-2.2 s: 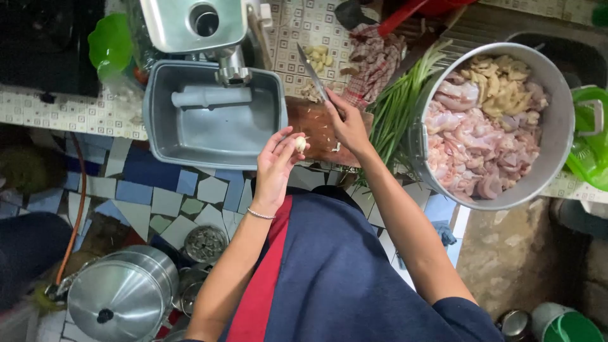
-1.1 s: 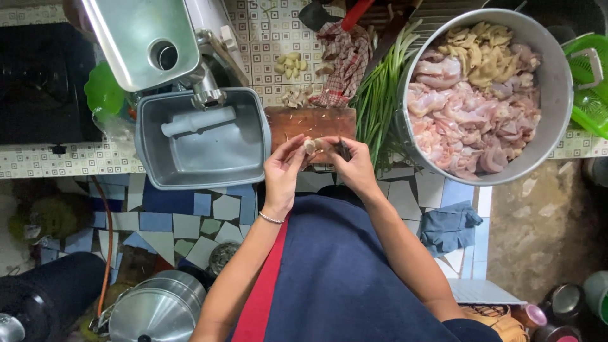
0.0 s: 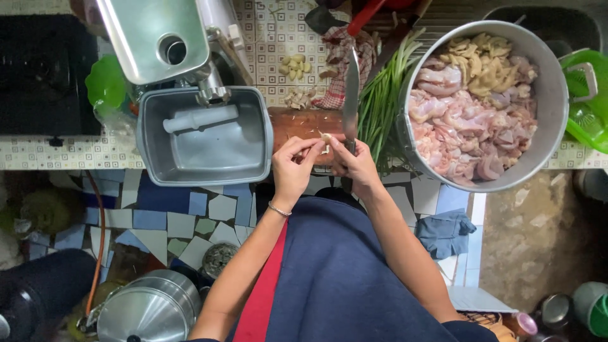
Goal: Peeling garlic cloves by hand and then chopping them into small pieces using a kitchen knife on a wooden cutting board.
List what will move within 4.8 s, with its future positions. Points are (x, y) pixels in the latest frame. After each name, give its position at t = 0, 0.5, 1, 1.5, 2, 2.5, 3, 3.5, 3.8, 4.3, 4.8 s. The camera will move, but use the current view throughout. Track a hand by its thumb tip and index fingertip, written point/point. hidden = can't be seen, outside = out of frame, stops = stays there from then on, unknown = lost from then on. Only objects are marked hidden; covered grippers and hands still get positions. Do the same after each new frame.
kitchen knife with black handle: (351, 105) (363, 109) (377, 123) (350, 143) (370, 166) (383, 171) (368, 142) (343, 164) (334, 166) (337, 170) (338, 165)
pale garlic clove: (325, 139) (337, 138) (353, 147) (343, 158) (335, 158) (347, 164) (335, 155) (313, 151) (314, 149) stops
left hand: (321, 145)/(320, 139) (306, 122)/(304, 121) (305, 102)/(304, 98) (339, 163)/(344, 155) (325, 157)/(338, 150) (339, 169)/(347, 160) (335, 163)/(336, 148) (315, 156)/(315, 153) (314, 153)/(314, 149) stops
right hand: (334, 140)/(325, 140) (343, 141)/(335, 139) (358, 150)/(352, 148) (346, 168)/(348, 156) (350, 170)/(347, 157) (352, 170)/(356, 161) (352, 160)/(353, 151) (347, 178)/(350, 179) (343, 187)/(351, 186) (345, 188)/(356, 190) (347, 182)/(354, 186)

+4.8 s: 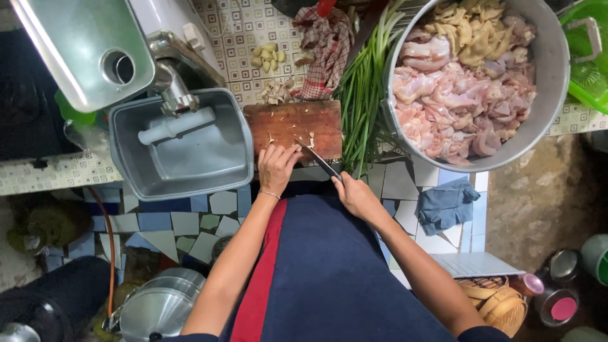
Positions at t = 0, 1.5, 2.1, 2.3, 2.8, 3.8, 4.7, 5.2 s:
kitchen knife with black handle: (323, 163) (318, 184) (290, 182) (317, 127) (297, 108) (275, 157) (292, 173) (290, 168)
pale garlic clove: (297, 147) (305, 168) (288, 157) (288, 158) (255, 148) (248, 148) (272, 166) (295, 184)
left hand: (299, 155)/(296, 146) (301, 176)/(300, 165) (280, 162)/(288, 160) (285, 164)/(294, 149) (247, 150)/(257, 155) (269, 167)/(256, 148) (293, 193)/(283, 186) (294, 193)/(289, 178)
right hand: (334, 180)/(342, 183) (320, 173)/(318, 160) (295, 166)/(297, 155) (298, 156)/(298, 151) (285, 145)/(286, 148) (300, 179)/(294, 142) (317, 203)/(307, 164) (322, 211)/(303, 176)

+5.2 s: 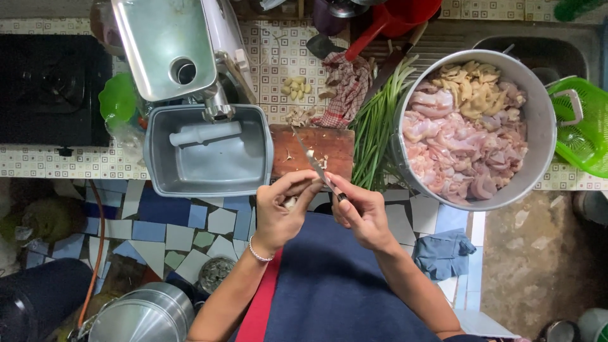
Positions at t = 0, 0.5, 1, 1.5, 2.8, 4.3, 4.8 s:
kitchen knife with black handle: (317, 166) (336, 166) (327, 161) (321, 124) (304, 128) (352, 133) (339, 175)
pale garlic clove: (321, 179) (328, 180) (324, 168) (289, 165) (293, 151) hidden (322, 155)
left hand: (319, 186)/(317, 172) (320, 189)/(323, 176) (317, 179)/(321, 159) (283, 169)/(291, 160) (288, 153)/(286, 141) (310, 151)/(311, 138) (314, 151)/(315, 145)
right hand: (341, 206)/(327, 175) (354, 200)/(329, 182) (343, 195)/(327, 168) (334, 152)/(321, 138) (314, 147)/(308, 129) (346, 143)/(347, 141) (343, 199)/(344, 195)

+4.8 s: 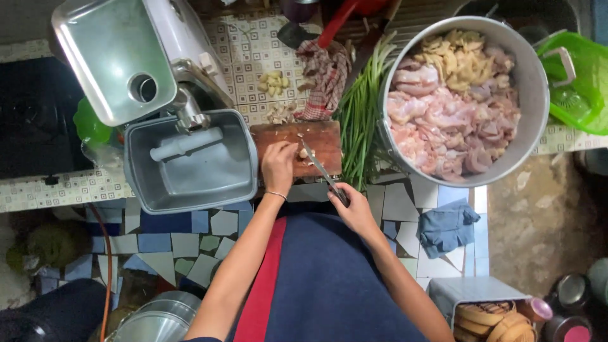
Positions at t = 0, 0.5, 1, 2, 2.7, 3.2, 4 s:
kitchen knife with black handle: (323, 171) (333, 175) (334, 170) (340, 159) (328, 205) (297, 214) (286, 235)
pale garlic clove: (303, 153) (303, 154) (307, 161) (317, 177) (313, 196) (301, 194) (291, 208)
left hand: (294, 150)/(295, 144) (300, 151)/(307, 140) (299, 157)/(299, 153) (314, 182)/(311, 169) (313, 204)/(319, 191) (289, 217)/(297, 184) (286, 213)/(284, 195)
right hand: (330, 195)/(332, 191) (338, 196)/(342, 197) (336, 191)/(340, 194) (325, 192)/(328, 183) (330, 204)/(319, 189) (325, 228)/(322, 191) (314, 244)/(311, 204)

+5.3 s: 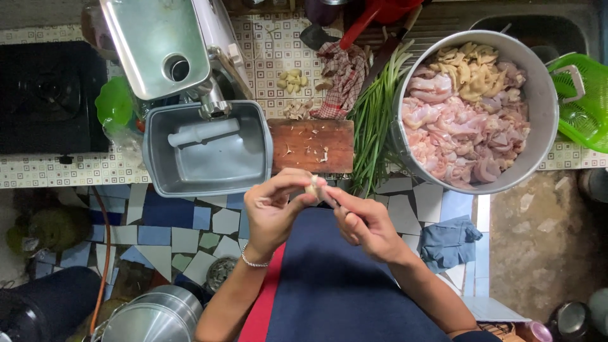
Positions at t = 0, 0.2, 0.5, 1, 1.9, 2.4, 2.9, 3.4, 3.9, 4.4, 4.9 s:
kitchen knife with black handle: (327, 197) (329, 183) (309, 160) (299, 151) (299, 108) (320, 103) (357, 165) (365, 166) (362, 166) (345, 165) (346, 171)
pale garlic clove: (313, 187) (317, 178) (308, 165) (283, 164) (267, 146) (284, 78) hidden hidden hidden hidden hidden
unpeeled garlic cluster: (323, 85) (323, 85) (323, 85) (323, 85) (323, 85) (323, 85) (326, 81) (330, 75) (334, 70) (311, 141) (314, 148)
left hand: (313, 197)/(311, 182) (309, 185)/(312, 170) (306, 170)/(307, 157) (275, 155)/(288, 141) (259, 138)/(274, 134) (282, 83)/(283, 81) (300, 68)/(297, 66) (332, 82)/(338, 72) (326, 73)/(332, 62) (317, 143)/(313, 139) (313, 154)/(311, 136)
right hand: (345, 221)/(328, 190) (349, 208)/(330, 181) (337, 195)/(321, 168) (322, 180)/(312, 154) (307, 120)/(309, 108) (327, 118)/(336, 100) (363, 183)/(366, 169) (371, 186)/(375, 171) (369, 187)/(372, 173) (351, 189)/(359, 171) (351, 189)/(355, 192)

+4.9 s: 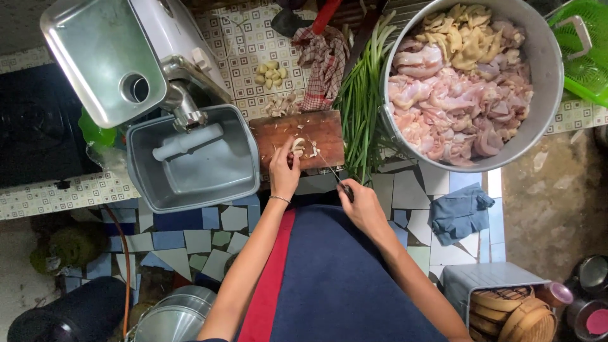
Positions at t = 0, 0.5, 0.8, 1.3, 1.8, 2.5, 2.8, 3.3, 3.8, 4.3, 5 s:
kitchen knife with black handle: (332, 169) (336, 161) (330, 156) (319, 163) (320, 164) (327, 136) (316, 131) (323, 110) (297, 132) (302, 125) (313, 124)
unpeeled garlic cluster: (298, 147) (302, 145) (304, 146) (306, 148) (303, 148) (312, 155) (312, 160) (294, 154) (274, 156) (288, 163) (289, 163)
garlic clove with brownish skin: hidden hidden hidden hidden hidden hidden hidden (315, 147) (303, 148) (296, 144) (296, 144)
left hand: (297, 154)/(292, 136) (300, 149)/(296, 138) (307, 156)/(304, 143) (301, 155)/(298, 142) (302, 153)/(299, 141) (307, 163)/(303, 149) (307, 168)/(307, 146) (296, 162)/(294, 143) (276, 163)/(273, 145) (287, 171)/(284, 150) (287, 167)/(286, 155)
right hand: (338, 188)/(344, 189) (334, 183)/(343, 186) (336, 179)/(340, 179) (324, 184)/(330, 185) (324, 183)/(326, 193) (323, 161)/(322, 159) (317, 159)/(315, 158) (323, 144)/(320, 159) (301, 148)/(310, 139) (294, 166)/(293, 159) (298, 162)/(298, 164)

